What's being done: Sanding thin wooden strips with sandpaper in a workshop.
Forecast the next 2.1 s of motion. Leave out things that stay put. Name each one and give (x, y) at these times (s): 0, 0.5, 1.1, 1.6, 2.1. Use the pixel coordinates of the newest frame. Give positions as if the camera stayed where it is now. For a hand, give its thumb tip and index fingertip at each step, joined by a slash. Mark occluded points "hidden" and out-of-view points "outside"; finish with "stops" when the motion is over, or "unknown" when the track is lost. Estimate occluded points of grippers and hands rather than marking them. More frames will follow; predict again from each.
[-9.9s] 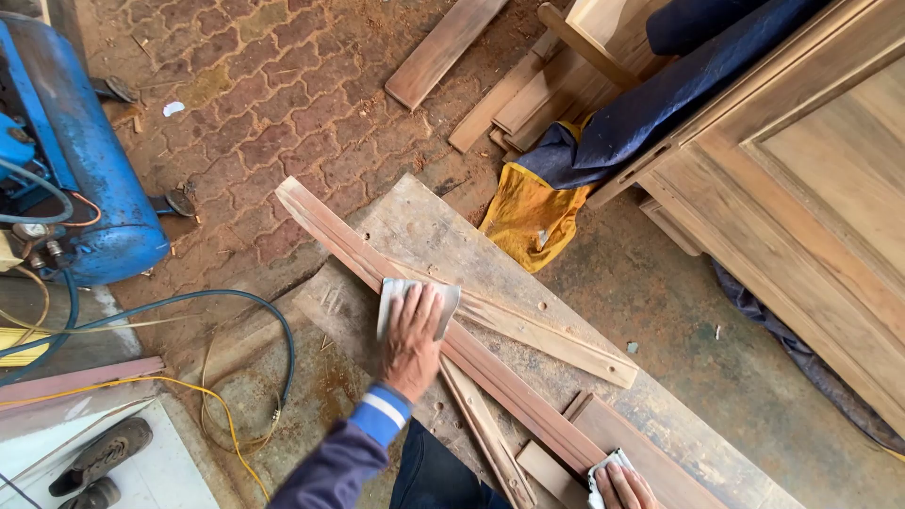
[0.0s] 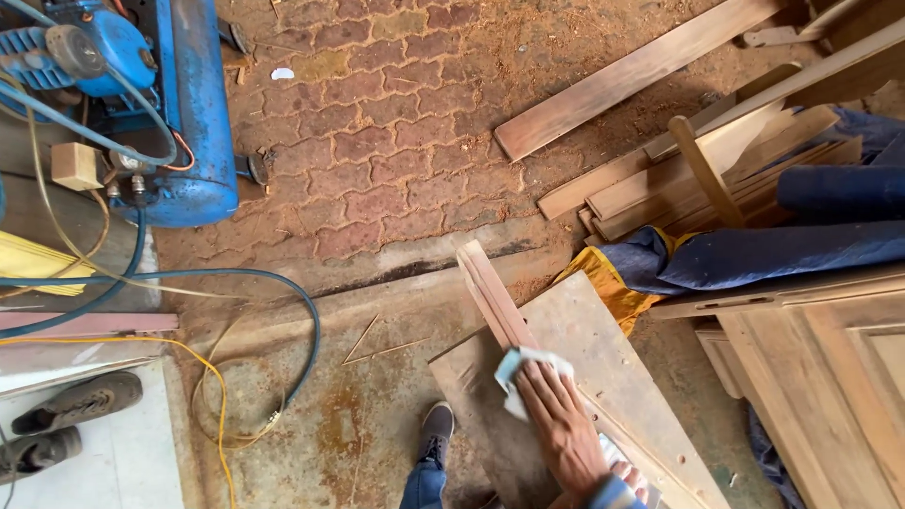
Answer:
long reddish wooden strip: (516, 339) (531, 342) (539, 375) (543, 391) outside
pale folded sandpaper sheet: hidden hidden (639, 483) (635, 489) (607, 477)
gray sandpaper with rolled edge: (532, 378) (509, 312) (573, 420) (577, 438) outside
right hand: (535, 403)/(514, 362) (512, 343)/(490, 305) (577, 446)/(550, 402) (571, 460)/(554, 412) outside

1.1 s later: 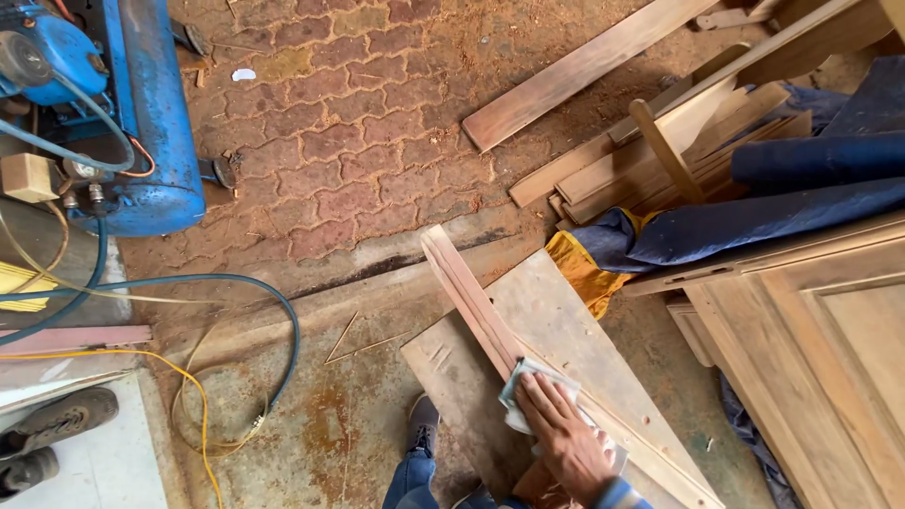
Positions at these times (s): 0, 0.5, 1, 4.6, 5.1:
long reddish wooden strip: (506, 353) (508, 367) outside (471, 305) (469, 302)
pale folded sandpaper sheet: (608, 450) (601, 454) (573, 445) hidden hidden
gray sandpaper with rolled edge: (536, 392) (540, 408) (683, 486) (487, 322) (481, 324)
left hand: (582, 460)/(564, 418) (601, 490)/(613, 447) (570, 477)/(600, 462) unknown
right hand: (541, 417)/(513, 376) (535, 429)/(516, 385) outside/(665, 481) (490, 341)/(470, 303) (480, 346)/(460, 307)

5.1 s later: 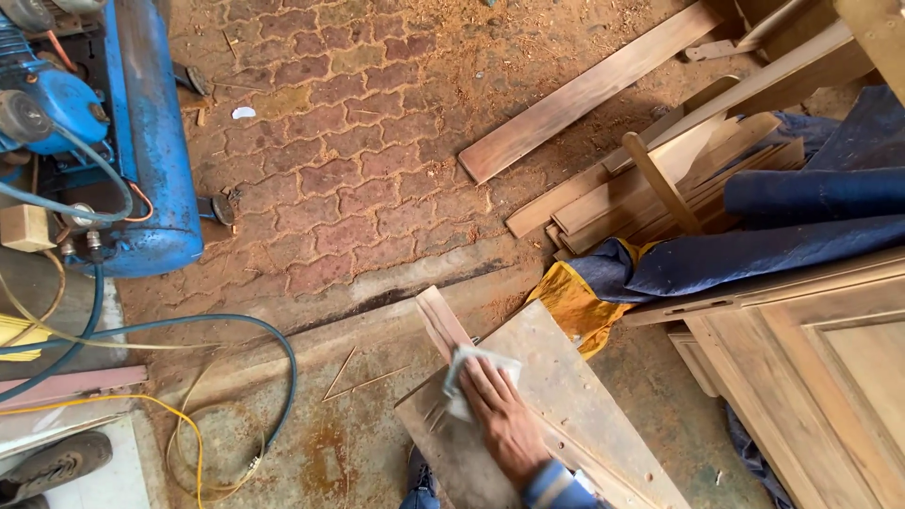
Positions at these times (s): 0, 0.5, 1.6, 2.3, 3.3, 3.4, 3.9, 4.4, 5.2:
long reddish wooden strip: (467, 356) (507, 410) outside outside outside outside outside outside outside
pale folded sandpaper sheet: hidden (588, 483) (513, 400) (444, 303) (426, 295) (426, 296) (428, 288) (428, 297) (401, 287)
gray sandpaper with rolled edge: (479, 379) (538, 444) outside (569, 497) (536, 485) outside outside outside (451, 364)
right hand: (479, 402)/(457, 362) (529, 480)/(517, 425) outside outside/(567, 474) (520, 504)/(543, 474) outside/(566, 507) outside outside (438, 400)/(462, 357)

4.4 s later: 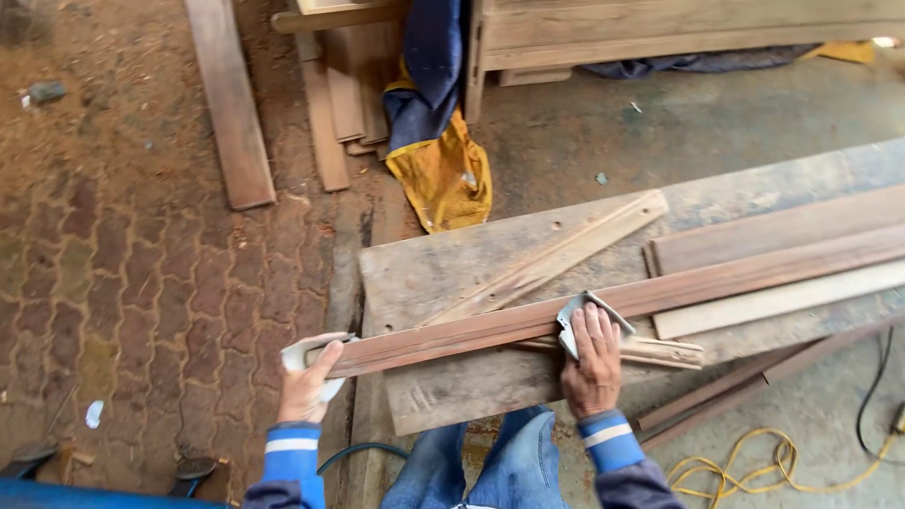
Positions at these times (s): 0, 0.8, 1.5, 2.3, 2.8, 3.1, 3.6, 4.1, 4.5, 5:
long reddish wooden strip: (629, 300) (583, 329) (576, 325) (556, 310) (574, 310) (572, 311) (567, 310) (540, 317) (552, 315) (573, 309)
pale folded sandpaper sheet: (315, 361) (295, 381) (297, 381) (274, 361) (274, 365) (416, 342) (354, 345) (345, 348) (282, 361) (308, 355)
gray sandpaper with rolled edge: (590, 321) (384, 368) (508, 341) (470, 328) (629, 294) stops
left hand: (338, 347)/(336, 338) (315, 367)/(308, 358) (314, 367)/(308, 359) (285, 350)/(280, 344) (271, 354)/(275, 341) (448, 351)/(435, 309) (425, 346)/(402, 309) (414, 335)/(389, 309) (348, 336)/(310, 321) (390, 346)/(364, 315)
right hand: (573, 352)/(568, 313) (413, 393)/(380, 357) (517, 372)/(494, 332) (471, 358)/(453, 319) (603, 322)/(606, 286) (607, 317)/(619, 283) stops

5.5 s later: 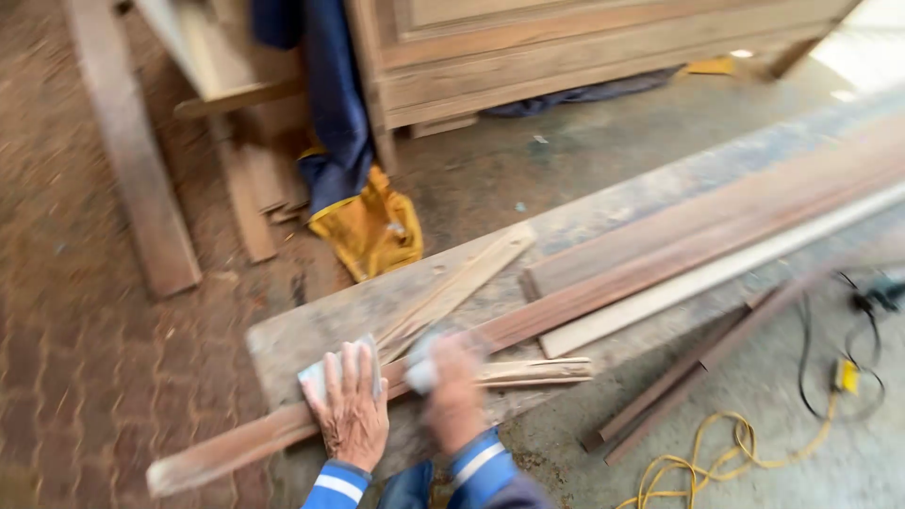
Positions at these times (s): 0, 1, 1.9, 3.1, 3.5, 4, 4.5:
long reddish wooden strip: (552, 311) (537, 321) (521, 328) (510, 334) (490, 344) (489, 343) (509, 332)
pale folded sandpaper sheet: (339, 370) (456, 352) (385, 395) (297, 418) stops
gray sandpaper with rolled edge: (436, 361) (583, 292) (582, 293) (444, 372) (421, 387) (414, 391) (466, 368)
left hand: (377, 389)/(365, 352) (479, 368)/(473, 323) (427, 390)/(417, 350) (345, 416)/(324, 376) (347, 414)/(324, 374) (348, 409)/(328, 375) (349, 406)/(333, 372)
right hand: (449, 388)/(441, 344) (565, 315)/(572, 283) (565, 315)/(573, 283) (465, 388)/(435, 364) (432, 403)/(409, 391) (428, 404)/(409, 393) (476, 380)/(461, 367)

